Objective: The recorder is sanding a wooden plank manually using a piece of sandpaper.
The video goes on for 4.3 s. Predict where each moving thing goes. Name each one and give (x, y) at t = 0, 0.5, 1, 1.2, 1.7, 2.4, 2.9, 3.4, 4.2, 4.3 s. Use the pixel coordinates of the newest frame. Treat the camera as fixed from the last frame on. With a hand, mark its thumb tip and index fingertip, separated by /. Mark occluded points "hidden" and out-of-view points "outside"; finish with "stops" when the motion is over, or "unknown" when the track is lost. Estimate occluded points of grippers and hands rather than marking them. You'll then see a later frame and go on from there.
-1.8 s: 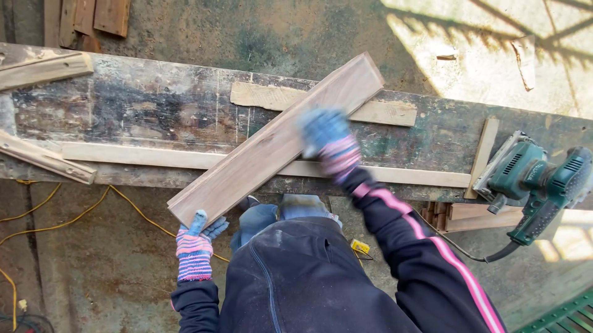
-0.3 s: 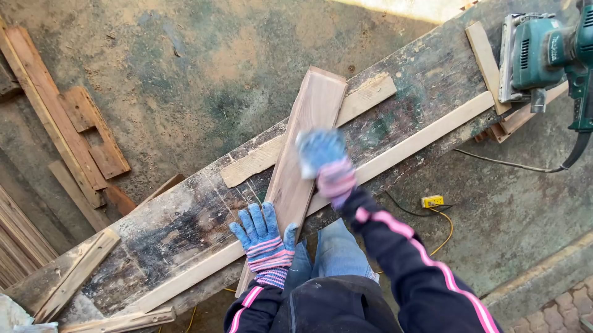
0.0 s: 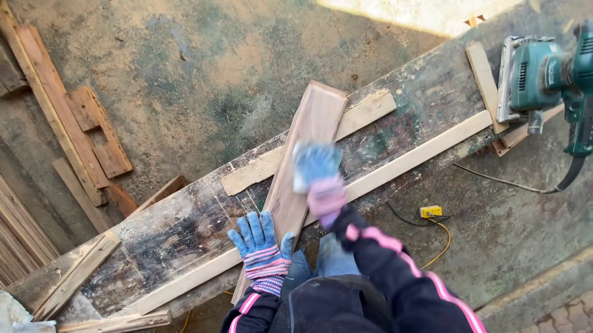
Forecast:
wide grooved wooden plank: (291, 187) (291, 186) (291, 186) (287, 188) (284, 191) (284, 196) (282, 200) stops
grey-blue piece of sandpaper: (306, 166) (319, 148) (315, 153) (314, 145) (290, 151) (302, 132) (324, 148) (313, 176) (299, 124) (301, 123)
left hand: (292, 234)/(263, 211) (291, 231)/(262, 208) (289, 231)/(261, 208) (287, 232)/(259, 209) (286, 235)/(252, 214) (287, 238)/(252, 216) (284, 239)/(252, 215) (285, 237)/(253, 213) stops
right hand: (312, 169)/(309, 150) (326, 154)/(316, 136) (318, 158)/(309, 142) (317, 147)/(309, 136) (291, 174)/(279, 162) (306, 159)/(295, 143) (334, 159)/(330, 152) (322, 171)/(314, 160) (309, 136)/(291, 128) (313, 138)/(297, 131)

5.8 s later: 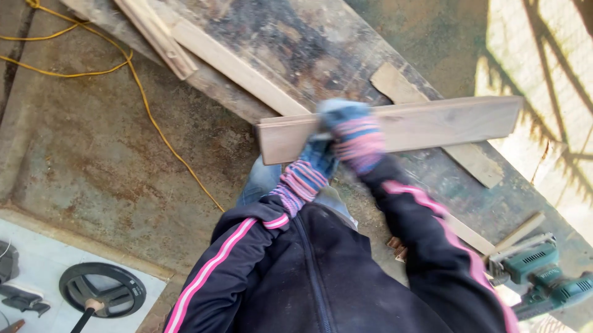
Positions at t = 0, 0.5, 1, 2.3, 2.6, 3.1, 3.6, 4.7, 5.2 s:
grey-blue piece of sandpaper: (332, 113) (442, 97) (484, 97) (411, 121) (379, 120) (426, 117) (412, 124) (394, 139) (398, 141)
left hand: (331, 165)/(338, 147) (357, 151)/(346, 128) (365, 144)/(363, 104) (354, 136)/(357, 101) (354, 134)/(357, 101) (359, 136)/(362, 102) (360, 134)/(363, 101) stops
right hand: (336, 126)/(328, 116) (430, 110)/(427, 96) (465, 114)/(470, 95) (408, 132)/(408, 108) (389, 137)/(398, 108) (428, 125)/(452, 109) (419, 134)/(431, 118) (404, 155)/(401, 132) (400, 159)/(398, 138)

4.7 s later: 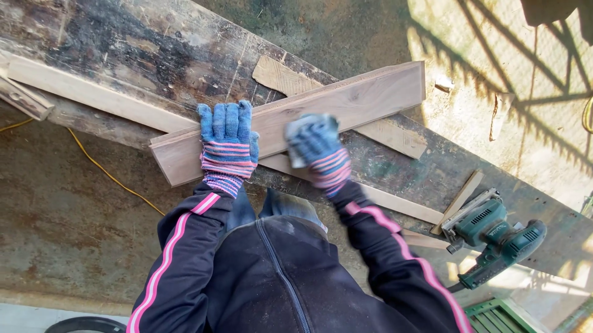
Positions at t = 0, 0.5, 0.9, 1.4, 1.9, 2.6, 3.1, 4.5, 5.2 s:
wide grooved wooden plank: (289, 123) (291, 121) (291, 116) (300, 122) (296, 130) (294, 130) (266, 145) (292, 132) (299, 128)
grey-blue piece of sandpaper: (304, 133) (309, 135) (286, 138) (335, 127) (301, 128) (199, 142) (172, 142) (344, 108) (320, 122)
left hand: (258, 137)/(244, 102) (257, 135)/(244, 100) (260, 133)/(245, 99) (198, 168)/(187, 168) (207, 175)/(204, 167) (211, 174)/(199, 171) (187, 176)/(180, 170) (178, 170)/(174, 165) (180, 169)/(176, 164)
right hand: (321, 147)/(308, 126) (318, 153)/(305, 132) (298, 157)/(284, 137) (340, 146)/(321, 125) (298, 140)/(282, 127) (212, 159)/(186, 143) (177, 152)/(161, 138) (330, 126)/(326, 102) (318, 133)/(320, 122)

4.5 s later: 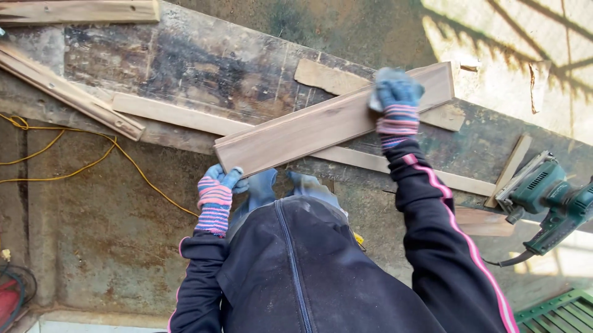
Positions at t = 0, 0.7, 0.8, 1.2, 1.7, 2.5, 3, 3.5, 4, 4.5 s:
wide grooved wooden plank: (336, 120) (344, 119) (346, 119) (349, 120) (341, 122) (347, 118) (338, 119) (338, 122) (335, 128) (350, 128)
grey-blue piece of sandpaper: (385, 86) (361, 106) (310, 130) (371, 101) (324, 121) (218, 150) (308, 120) (390, 93) (431, 102) (433, 86)
left hand: (239, 168)/(234, 166) (240, 168)/(235, 166) (241, 167)/(236, 164) (247, 165)/(241, 161) (252, 169)/(245, 164) (252, 173)/(245, 167) (246, 169)/(239, 164) (239, 170)/(233, 168) (244, 173)/(199, 157) (329, 145)/(310, 108)
right hand: (373, 106)/(367, 84) (361, 116)/(361, 107) (323, 136)/(322, 123) (365, 114)/(362, 96) (322, 137)/(305, 128) (233, 169)/(217, 165) (310, 135)/(299, 116) (378, 105)/(379, 93) (421, 104)/(420, 97) (416, 99)/(415, 93)

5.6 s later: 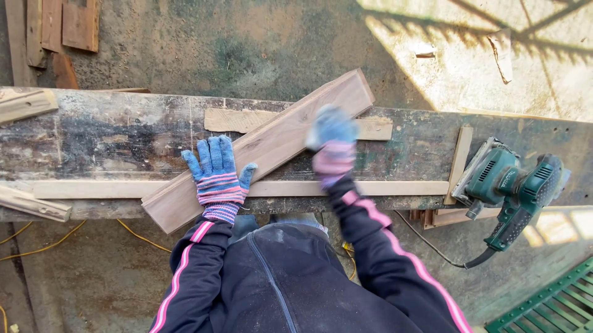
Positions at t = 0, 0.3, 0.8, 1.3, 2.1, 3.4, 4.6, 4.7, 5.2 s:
wide grooved wooden plank: (262, 151) (264, 145) (297, 128) (130, 72) (267, 158) (258, 151) (257, 152) (255, 152) (268, 154)
grey-blue piece of sandpaper: (322, 127) (346, 101) (443, 115) (489, 122) (414, 121) (279, 157) (313, 102) (261, 127) (299, 121)
left hand: (255, 166)/(223, 137) (265, 172)/(226, 133) (281, 149)/(248, 143) (198, 152)/(181, 152) (299, 165)/(320, 166) (207, 168)/(185, 142) (204, 167)/(182, 143) (204, 167)/(181, 143) (180, 211)/(169, 209)
right hand: (325, 137)/(325, 122) (340, 113)/(343, 99) (445, 109)/(438, 111) (483, 123)/(488, 115) (414, 116)/(417, 105) (313, 139)/(317, 139) (305, 127)/(292, 103) (270, 144)/(255, 119) (299, 141)/(288, 122)

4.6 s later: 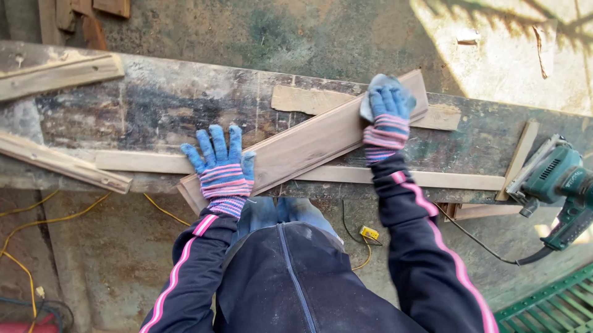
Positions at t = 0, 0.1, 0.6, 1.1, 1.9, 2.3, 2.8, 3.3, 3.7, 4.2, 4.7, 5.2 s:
wide grooved wooden plank: (307, 143) (305, 143) (318, 147) (317, 142) (292, 156) (290, 155) (302, 155) (304, 152) (300, 158) (306, 150) (309, 152) (307, 157)
grey-blue piece of sandpaper: (380, 95) (319, 117) (360, 115) (222, 163) (311, 127) (380, 106) (406, 100) (411, 101) (360, 129) (357, 150) (365, 150) (361, 165)
left hand: (253, 156)/(232, 127) (253, 155)/(232, 126) (217, 198)/(201, 195) (230, 193)/(224, 185) (201, 206)/(204, 192) (203, 200)/(195, 191) (212, 197)/(205, 189) (217, 195)/(207, 190) (213, 198)/(203, 187) (218, 197)/(207, 188) stops
right hand: (364, 122)/(356, 94) (325, 136)/(315, 108) (356, 136)/(348, 115) (234, 181)/(209, 167) (312, 145)/(298, 122) (375, 127)/(360, 105) (406, 122)/(393, 96) (404, 124)/(398, 95) (359, 148)/(351, 127) (355, 160)/(349, 145) (353, 164)/(349, 142) (359, 174)/(352, 161)

